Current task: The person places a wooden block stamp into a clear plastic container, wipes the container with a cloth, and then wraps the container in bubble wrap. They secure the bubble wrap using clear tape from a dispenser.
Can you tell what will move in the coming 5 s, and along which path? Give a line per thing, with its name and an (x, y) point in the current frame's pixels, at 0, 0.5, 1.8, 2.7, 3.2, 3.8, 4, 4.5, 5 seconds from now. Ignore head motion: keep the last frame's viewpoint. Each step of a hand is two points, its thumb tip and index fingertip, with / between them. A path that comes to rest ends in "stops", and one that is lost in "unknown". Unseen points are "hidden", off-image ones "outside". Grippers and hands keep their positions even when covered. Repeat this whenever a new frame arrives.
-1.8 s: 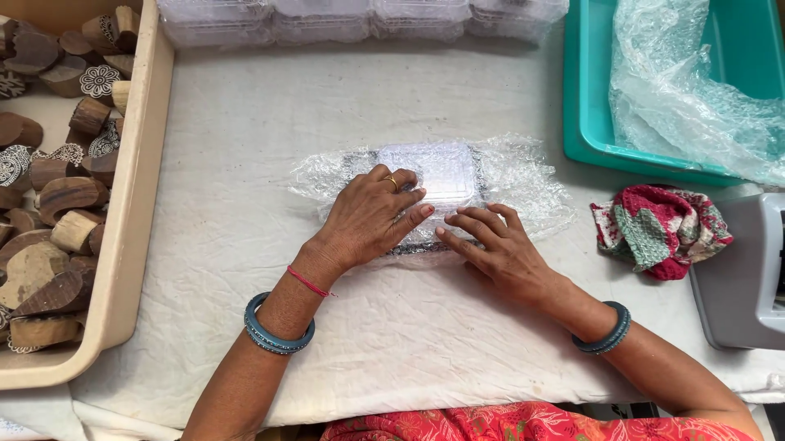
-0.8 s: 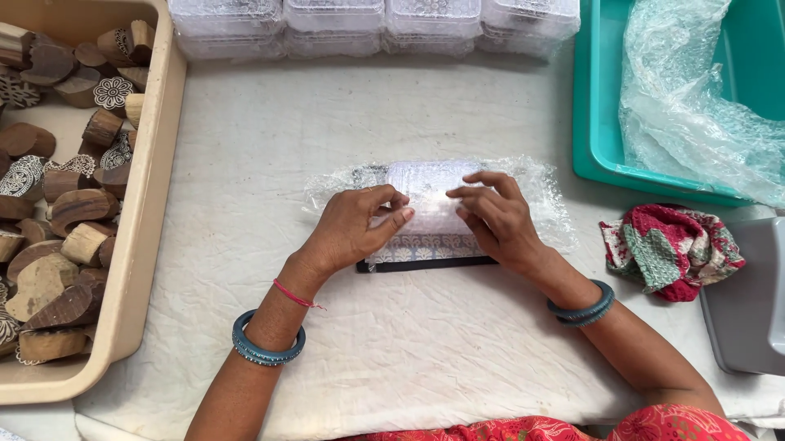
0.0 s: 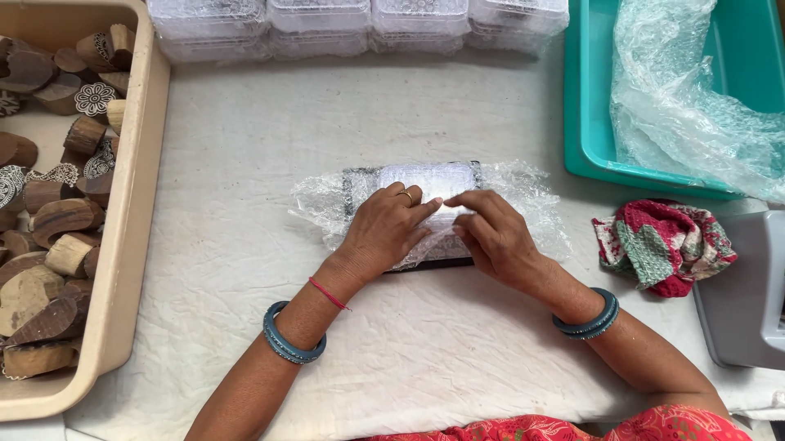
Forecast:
bubble wrap sheet: (432, 208) (424, 201) (411, 200) (414, 199) (416, 202) (430, 202) (432, 204) (437, 202) (415, 196)
left hand: (428, 233)/(437, 196) (441, 254)/(407, 207) (364, 173)/(347, 132) (365, 218)/(342, 230) (251, 177)/(249, 168) (433, 229)/(421, 179) (436, 231)/(422, 183) (434, 226)/(424, 180) (404, 197)/(382, 149)
right hand: (454, 226)/(461, 222) (431, 172)/(437, 173) (432, 168)/(438, 172) (431, 169)/(438, 173) (433, 170)/(440, 170) (465, 154)/(475, 150) (538, 153)/(549, 148) (454, 215)/(454, 169) (422, 194)/(424, 159)

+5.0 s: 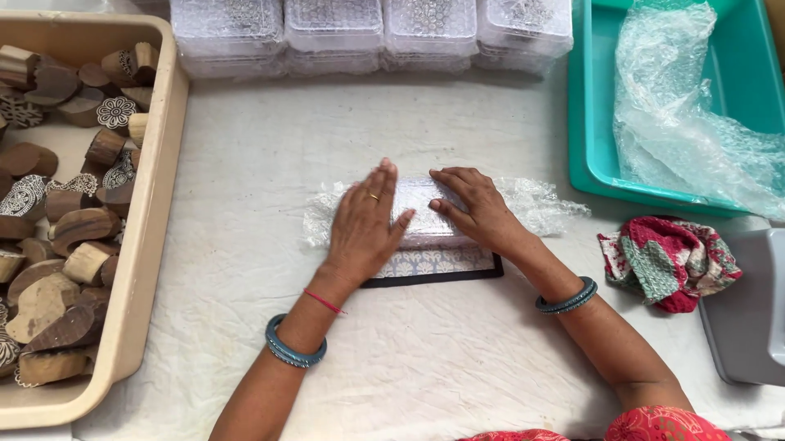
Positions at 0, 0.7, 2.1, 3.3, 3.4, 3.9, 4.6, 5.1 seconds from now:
bubble wrap sheet: (423, 211) (429, 213) (442, 221) (431, 217) stops
left hand: (412, 211)/(391, 165) (438, 235)/(422, 190) (434, 231)/(421, 190) (413, 227)/(399, 188) stops
right hand: (430, 208)/(432, 175) (431, 203)/(430, 176) (465, 238)/(479, 190) outside outside outside outside outside

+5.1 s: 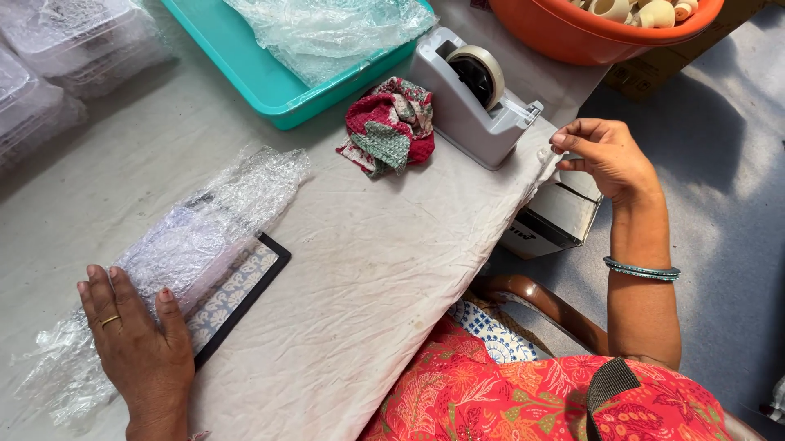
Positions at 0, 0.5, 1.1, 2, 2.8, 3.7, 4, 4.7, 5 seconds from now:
bubble wrap sheet: (178, 263) (176, 259) (168, 276) (158, 291) (162, 289) (163, 285) (168, 281) (176, 271) (171, 273)
strip of clear tape: (549, 132) (555, 127) (344, 225) (151, 271) (154, 268) (153, 227) (151, 254) hidden hidden
left hand: (165, 293)/(114, 273) (166, 289)/(114, 268) (162, 296)/(104, 277) (170, 296)/(90, 281) (173, 293)/(103, 273) (172, 295)/(145, 267) (170, 295)/(143, 268) (164, 297)/(99, 273) (127, 307)/(70, 295)
right hand: (558, 138)/(556, 137) (559, 142)/(563, 141) (339, 250)/(340, 236) (139, 275)/(164, 257) (157, 273)/(158, 247) (137, 210)/(136, 204) (148, 249)/(139, 242) (225, 246)/(190, 216) (235, 223)/(197, 200)

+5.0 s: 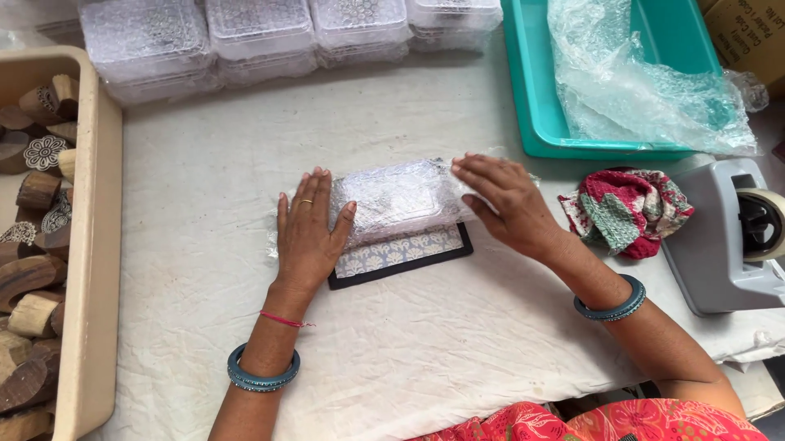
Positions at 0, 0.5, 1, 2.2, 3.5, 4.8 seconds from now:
bubble wrap sheet: (395, 202) (401, 201) (396, 204) (392, 207) (386, 209) (367, 212)
left hand: (353, 205)/(325, 173) (437, 214)/(442, 183) (441, 212)/(443, 175) (448, 213)/(441, 186) (445, 214)/(439, 187) (421, 189)/(403, 143)
right hand: (464, 198)/(453, 164) (463, 170)/(456, 142) (448, 197)/(439, 185) (456, 205)/(483, 143) (488, 197)/(469, 179) (427, 194)/(413, 175)

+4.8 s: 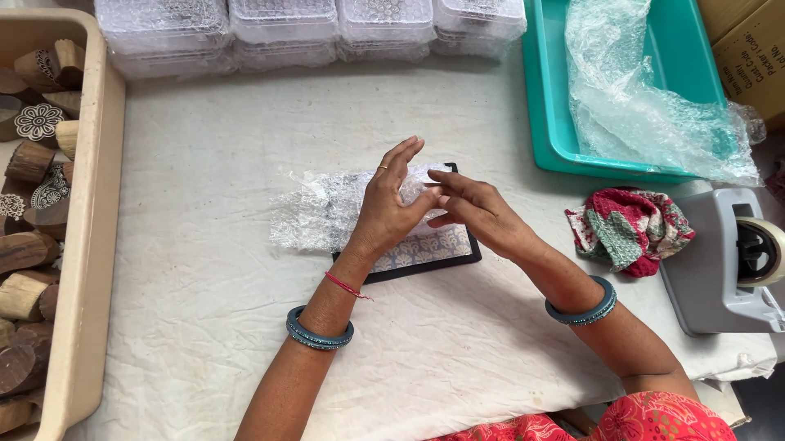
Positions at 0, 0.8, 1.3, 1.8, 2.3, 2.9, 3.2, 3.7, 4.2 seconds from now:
bubble wrap sheet: (380, 208) (404, 204) (398, 201) (377, 208) (364, 208) (362, 208) (361, 208) (339, 218) (348, 214)
left hand: (437, 190)/(423, 141) (380, 192)/(402, 133) (375, 194)/(374, 127) (355, 169)/(355, 127) (382, 240)/(379, 204) (375, 237)/(363, 205) (365, 223)/(361, 209) (277, 208)/(275, 199) (330, 243)/(333, 235)
right hand: (445, 195)/(429, 175) (448, 215)/(435, 185) (435, 200)/(432, 160) (408, 211)/(393, 180) (399, 228)/(383, 189) (376, 210)/(366, 190) (371, 202)/(351, 166) (350, 186)/(346, 151) (343, 197)/(329, 152)

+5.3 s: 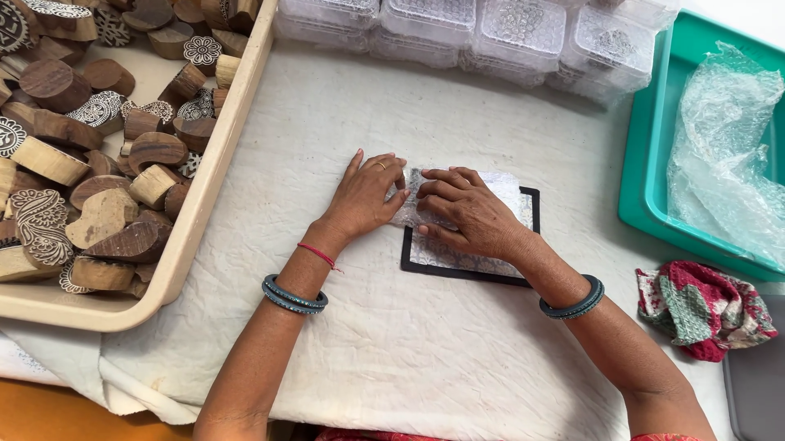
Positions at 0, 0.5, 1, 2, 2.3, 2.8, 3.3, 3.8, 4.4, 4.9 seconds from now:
bubble wrap sheet: (448, 200) (449, 201) (443, 203) (449, 201) (460, 202) (460, 202) (469, 199) (468, 205) (469, 204) (476, 205)
left hand: (406, 194)/(401, 183) (402, 200)/(409, 193) (396, 198)/(387, 184) (403, 188)/(400, 176) (427, 179)/(426, 171) (425, 177)/(424, 171) (441, 174)/(438, 169) (447, 144)/(443, 163) (469, 218)/(449, 165) (472, 217)/(456, 165)
right hand: (419, 231)/(423, 209) (419, 231)/(428, 215) (422, 228)/(417, 206) (420, 221)/(422, 177) (433, 220)/(441, 147) (451, 196)/(452, 189) (465, 220)/(454, 198) (450, 180)/(462, 164) (467, 179)/(466, 175) (472, 179)/(478, 172)

